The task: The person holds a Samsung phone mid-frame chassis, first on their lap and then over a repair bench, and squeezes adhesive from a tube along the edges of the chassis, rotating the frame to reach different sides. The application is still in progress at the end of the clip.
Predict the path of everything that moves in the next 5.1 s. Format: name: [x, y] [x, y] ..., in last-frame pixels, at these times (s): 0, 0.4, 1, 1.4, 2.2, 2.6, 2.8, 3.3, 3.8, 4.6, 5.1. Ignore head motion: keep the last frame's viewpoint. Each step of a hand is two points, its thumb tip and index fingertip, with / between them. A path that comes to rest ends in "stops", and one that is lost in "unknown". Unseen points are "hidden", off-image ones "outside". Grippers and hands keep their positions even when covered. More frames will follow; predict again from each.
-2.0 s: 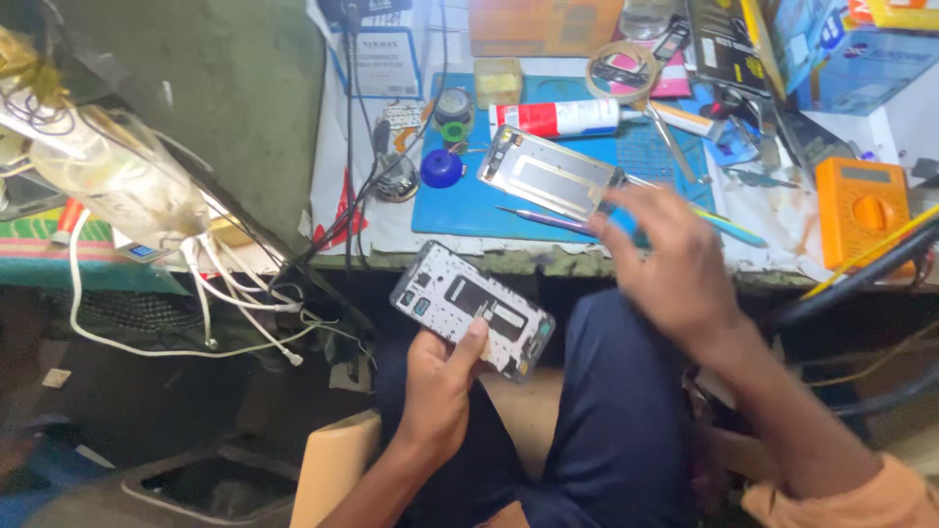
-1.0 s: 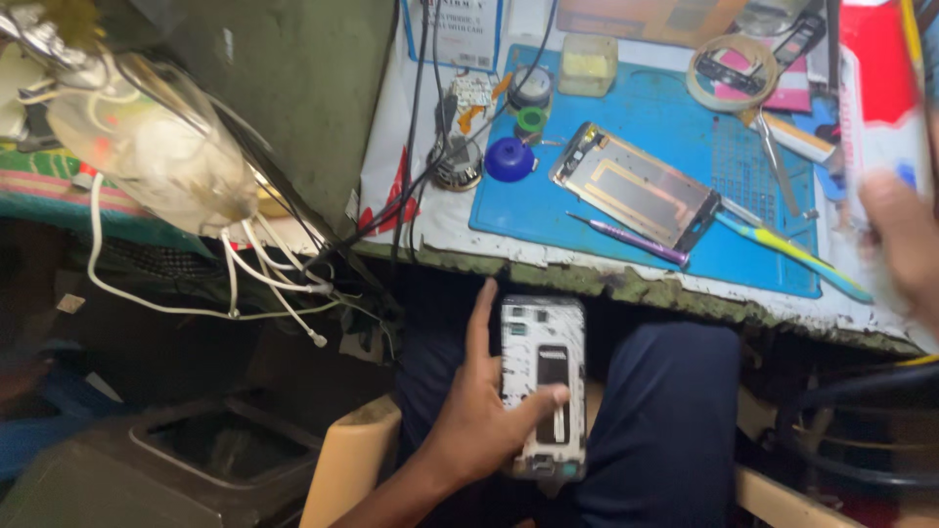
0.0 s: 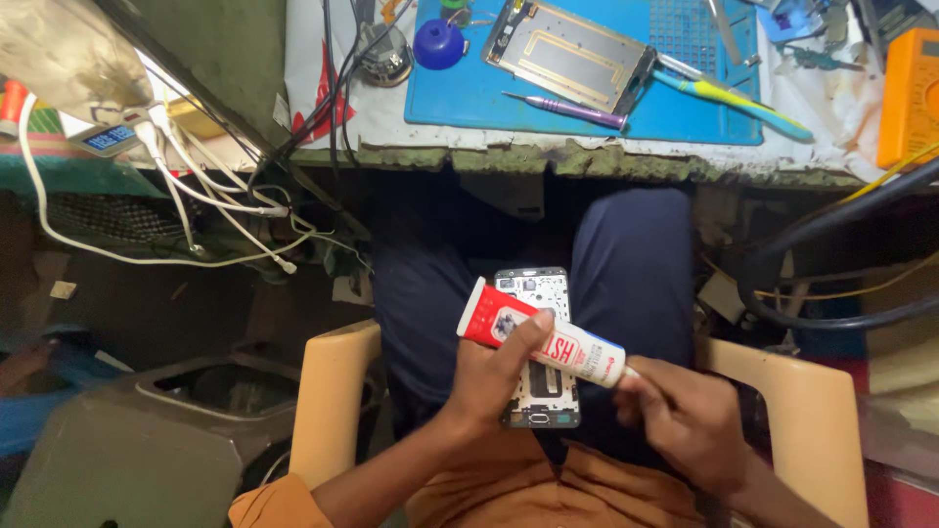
Samsung phone mid-frame chassis: [536, 349] [528, 340] [513, 315] [526, 325] [452, 145] [430, 127] [418, 120] [420, 118] [427, 121] [413, 115] [403, 114]
red and white adhesive tube: [543, 336] [533, 325] [509, 297] [511, 312] [632, 107] [540, 49] [539, 33] [525, 30] [542, 41] [538, 44] [527, 44]
small adhesive tube cap: [631, 377] [628, 366] [736, 228] hidden hidden hidden hidden hidden hidden hidden hidden
left hand: [541, 317]/[546, 318] [534, 308]/[539, 307] [516, 278]/[522, 281] [554, 317]/[548, 314] [462, 173]/[391, 64] [446, 163]/[371, 62] [440, 154]/[359, 57] [440, 156]/[364, 60] [441, 153]/[372, 64] [435, 148]/[353, 55] [429, 142]/[341, 55]
right hand: [631, 380]/[623, 362] [629, 368]/[620, 358] [730, 207]/[744, 198] [555, 345]/[538, 270] [629, 164]/[681, 110] [557, 84]/[609, 32] [552, 62]/[609, 10] [540, 59]/[590, 12] [552, 79]/[605, 22] [550, 83]/[593, 42] [545, 91]/[587, 34]

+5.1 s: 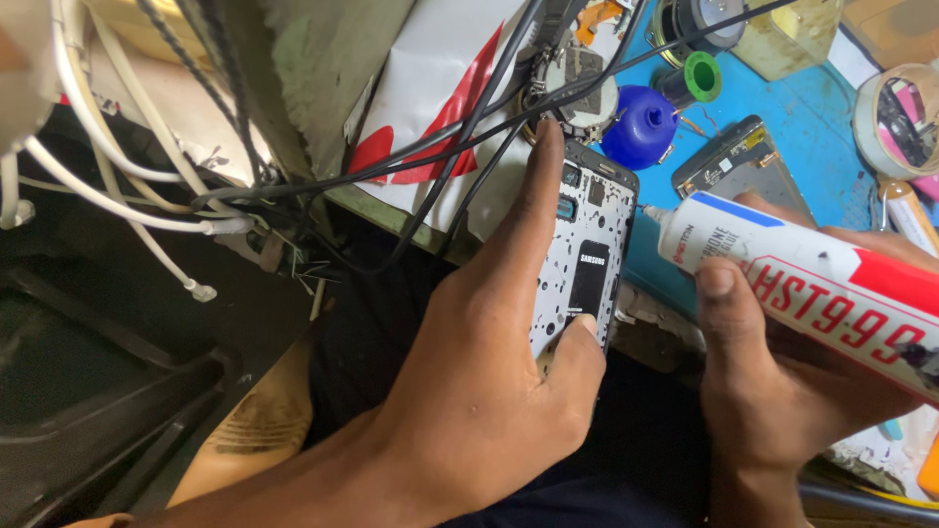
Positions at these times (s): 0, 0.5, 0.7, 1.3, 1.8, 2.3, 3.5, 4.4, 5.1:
Samsung phone mid-frame chassis: [582, 273] [581, 273] [581, 273] [580, 274] [581, 272] [582, 274] [568, 290] [547, 294] [547, 292]
red and white adhesive tube: [819, 286] [811, 338] [823, 314] [831, 288] [834, 276] [833, 248] [776, 271] [777, 303] [791, 335]
left hand: [581, 316]/[537, 109] [579, 322]/[528, 120] [576, 320]/[531, 118] [576, 320]/[530, 115] [577, 321]/[531, 115] [578, 321]/[529, 118] [571, 314]/[524, 100] [557, 312]/[506, 114] [556, 313]/[505, 118]
right hand: [717, 281]/[822, 262] [708, 315]/[815, 316] [722, 304]/[833, 293] [726, 278]/[834, 262] [729, 262]/[831, 250] [727, 241]/[837, 216] [695, 280]/[771, 251] [673, 274]/[720, 257] [680, 290]/[785, 265]

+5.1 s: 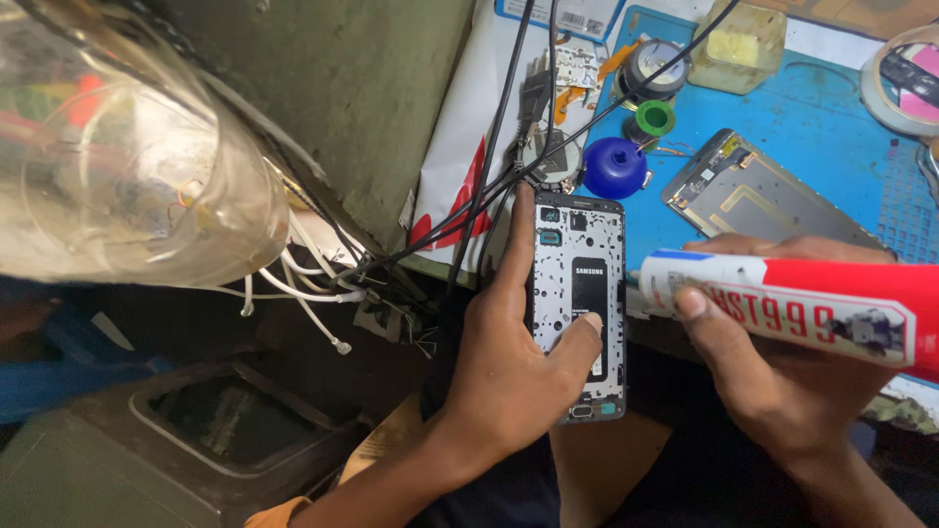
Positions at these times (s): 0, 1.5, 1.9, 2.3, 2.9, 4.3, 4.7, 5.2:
red and white adhesive tube: [795, 305] [800, 332] [803, 307] [805, 337] [807, 352] [815, 357] [817, 349] [816, 369]
right hand: [688, 285]/[769, 246] [715, 324]/[779, 305] [712, 297]/[760, 283] [715, 328]/[776, 314] [724, 339]/[793, 321] [730, 351]/[802, 335] [734, 348]/[806, 327] [732, 364]/[797, 347]

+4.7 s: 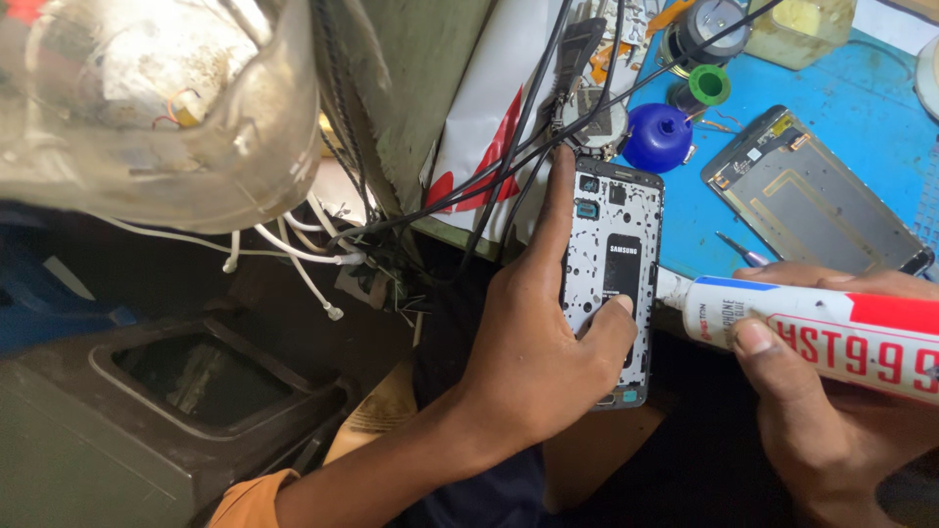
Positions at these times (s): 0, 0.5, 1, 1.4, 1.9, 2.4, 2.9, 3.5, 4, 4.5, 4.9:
red and white adhesive tube: [839, 331] [838, 352] [850, 333] [849, 336] [851, 343] [844, 333] [844, 353] [841, 360] [832, 380] [837, 365] [828, 389]
right hand: [751, 326]/[831, 309] [749, 341]/[820, 328] [769, 328]/[837, 308] [759, 334]/[826, 320] [764, 340]/[829, 320] [755, 328]/[824, 301] [757, 354]/[818, 324] [754, 355]/[822, 329] [748, 366]/[813, 342] [749, 349]/[814, 335] [740, 370]/[784, 350]

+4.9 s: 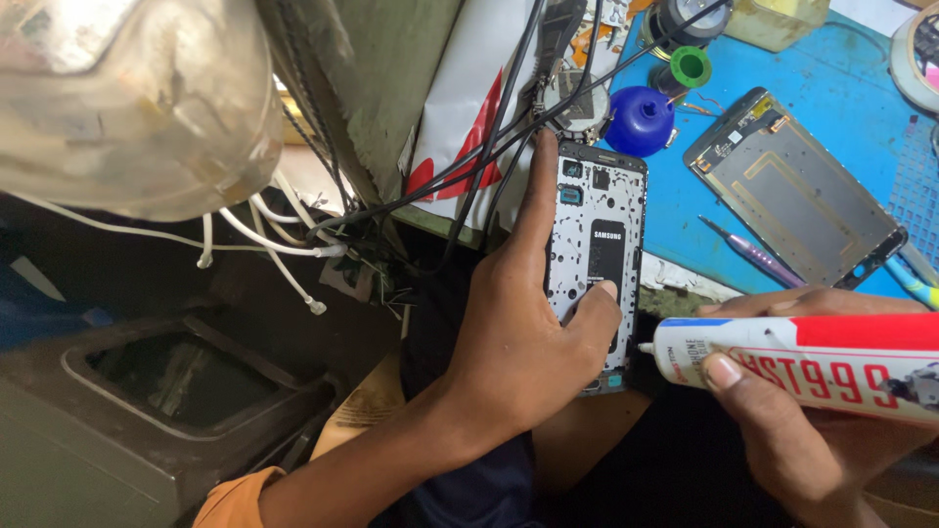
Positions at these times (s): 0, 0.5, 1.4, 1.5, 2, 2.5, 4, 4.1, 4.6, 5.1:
red and white adhesive tube: [804, 362] [819, 346] [830, 387] [755, 417] [698, 488] [843, 373] [900, 355] [894, 374] [857, 365] [829, 354]
right hand: [720, 348]/[762, 326] [733, 332]/[807, 305] [728, 433]/[770, 397] [679, 457]/[713, 426] [644, 466]/[694, 448] [788, 399]/[824, 353] [830, 337]/[908, 319] [808, 343]/[891, 329] [804, 369]/[849, 329] [770, 352]/[819, 319]

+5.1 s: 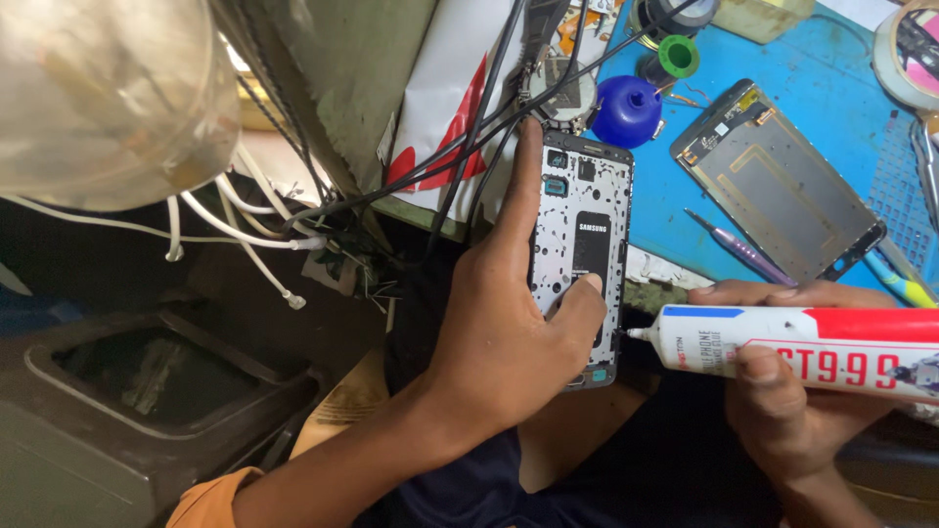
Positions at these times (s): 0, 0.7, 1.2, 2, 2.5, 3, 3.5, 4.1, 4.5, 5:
red and white adhesive tube: [807, 346] [804, 340] [808, 355] [798, 376] [801, 362] [800, 360] [794, 365] [801, 350] [782, 432] [660, 496]
right hand: [750, 345]/[797, 312] [748, 334]/[790, 301] [752, 353]/[793, 320] [746, 366]/[791, 335] [749, 353]/[791, 322] [746, 349]/[791, 319] [742, 358]/[782, 326] [753, 343]/[792, 312] [666, 462]/[687, 404] [655, 438]/[687, 434]

